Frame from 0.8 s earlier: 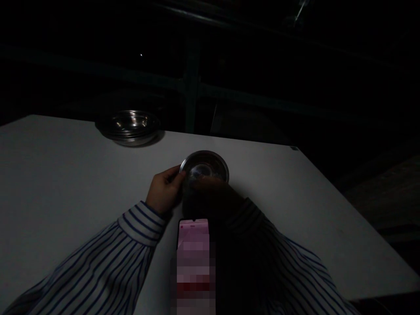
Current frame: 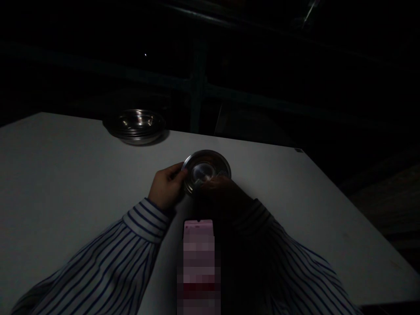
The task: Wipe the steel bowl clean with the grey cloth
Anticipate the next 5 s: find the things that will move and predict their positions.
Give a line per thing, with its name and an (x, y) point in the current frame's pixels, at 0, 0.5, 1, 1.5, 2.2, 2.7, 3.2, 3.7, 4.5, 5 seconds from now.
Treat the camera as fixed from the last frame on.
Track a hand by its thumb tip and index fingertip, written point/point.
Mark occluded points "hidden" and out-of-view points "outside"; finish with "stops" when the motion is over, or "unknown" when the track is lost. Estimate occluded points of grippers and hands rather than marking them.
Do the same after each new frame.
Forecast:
right hand: (199, 202)/(197, 193) (199, 193)/(196, 187) (201, 196)/(199, 187) (201, 196)/(198, 187) (199, 198)/(200, 193) (202, 192)/(206, 193) (197, 195)/(194, 189) (196, 194)/(192, 184) (202, 194)/(201, 190) (197, 192)/(195, 189)

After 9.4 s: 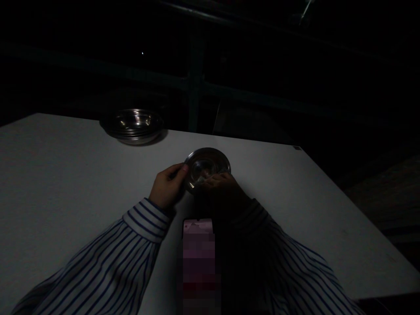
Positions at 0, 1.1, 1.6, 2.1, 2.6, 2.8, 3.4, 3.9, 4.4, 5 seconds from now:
grey cloth: (203, 181) (197, 182) (196, 182) (198, 183) (196, 183) (197, 183) (195, 184) (195, 184) (200, 182) (203, 182)
left hand: (190, 167)/(191, 165) (192, 171)/(196, 172) (192, 171)/(198, 172) (192, 171)/(197, 174) (191, 171)/(196, 170) stops
right hand: (201, 195)/(200, 188) (198, 190)/(192, 183) (198, 190)/(194, 184) (200, 191)/(198, 187) (197, 191)/(189, 182) (201, 189)/(197, 186) (198, 190)/(197, 187) (196, 190)/(192, 182) (201, 191)/(198, 186) (202, 189)/(201, 186)

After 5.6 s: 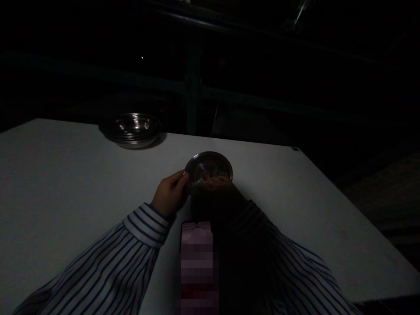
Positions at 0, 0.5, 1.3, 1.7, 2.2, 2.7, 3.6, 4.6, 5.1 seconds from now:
left hand: (190, 176)/(195, 173) (189, 175)/(193, 174) (190, 174)/(194, 172) (188, 174)/(192, 172) (192, 177)/(197, 180) (189, 174)/(193, 176) (187, 176)/(193, 179) stops
right hand: (201, 193)/(200, 191) (201, 192)/(201, 191) (196, 195)/(193, 188) (200, 194)/(203, 192) (198, 193)/(195, 189) (201, 193)/(202, 192) (199, 191)/(196, 190) (194, 191)/(191, 189) (200, 192)/(197, 192)

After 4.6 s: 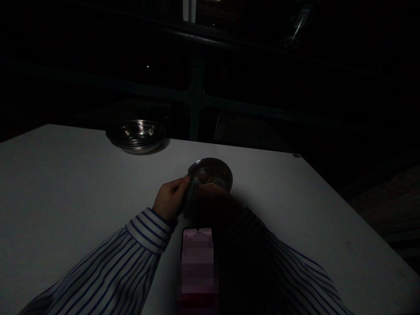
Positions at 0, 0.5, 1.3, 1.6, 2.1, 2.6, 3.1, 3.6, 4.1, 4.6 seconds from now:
left hand: (191, 180)/(196, 188) (192, 181)/(197, 187) (191, 181)/(195, 183) (191, 179)/(193, 180) (194, 182)/(197, 183) (193, 181)/(196, 182) (191, 180)/(194, 183) (190, 180)/(193, 180) (194, 180)/(197, 172) (191, 177)/(194, 170)
right hand: (197, 196)/(193, 194) (202, 198)/(200, 197) (199, 198)/(197, 197) (203, 199)/(203, 198) (200, 196)/(194, 186) (199, 197)/(197, 193) (197, 200)/(193, 195) (197, 200)/(192, 196) (199, 195)/(194, 191) (197, 198)/(193, 189)

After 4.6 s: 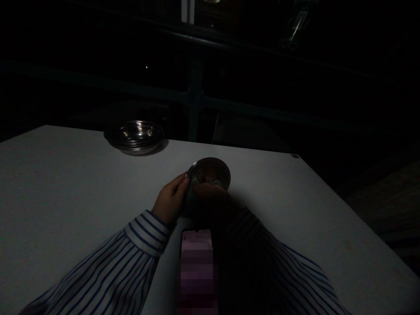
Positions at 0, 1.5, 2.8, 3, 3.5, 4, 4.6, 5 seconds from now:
grey cloth: (194, 190) (195, 192) (196, 192) (204, 191) (201, 190) (195, 189) (202, 191) (206, 190)
right hand: (196, 199)/(192, 190) (200, 200)/(196, 195) (200, 199)/(197, 194) (204, 201)/(203, 197) (204, 199)/(203, 198) (195, 198)/(191, 192) (202, 200)/(202, 198) (206, 199)/(205, 198)

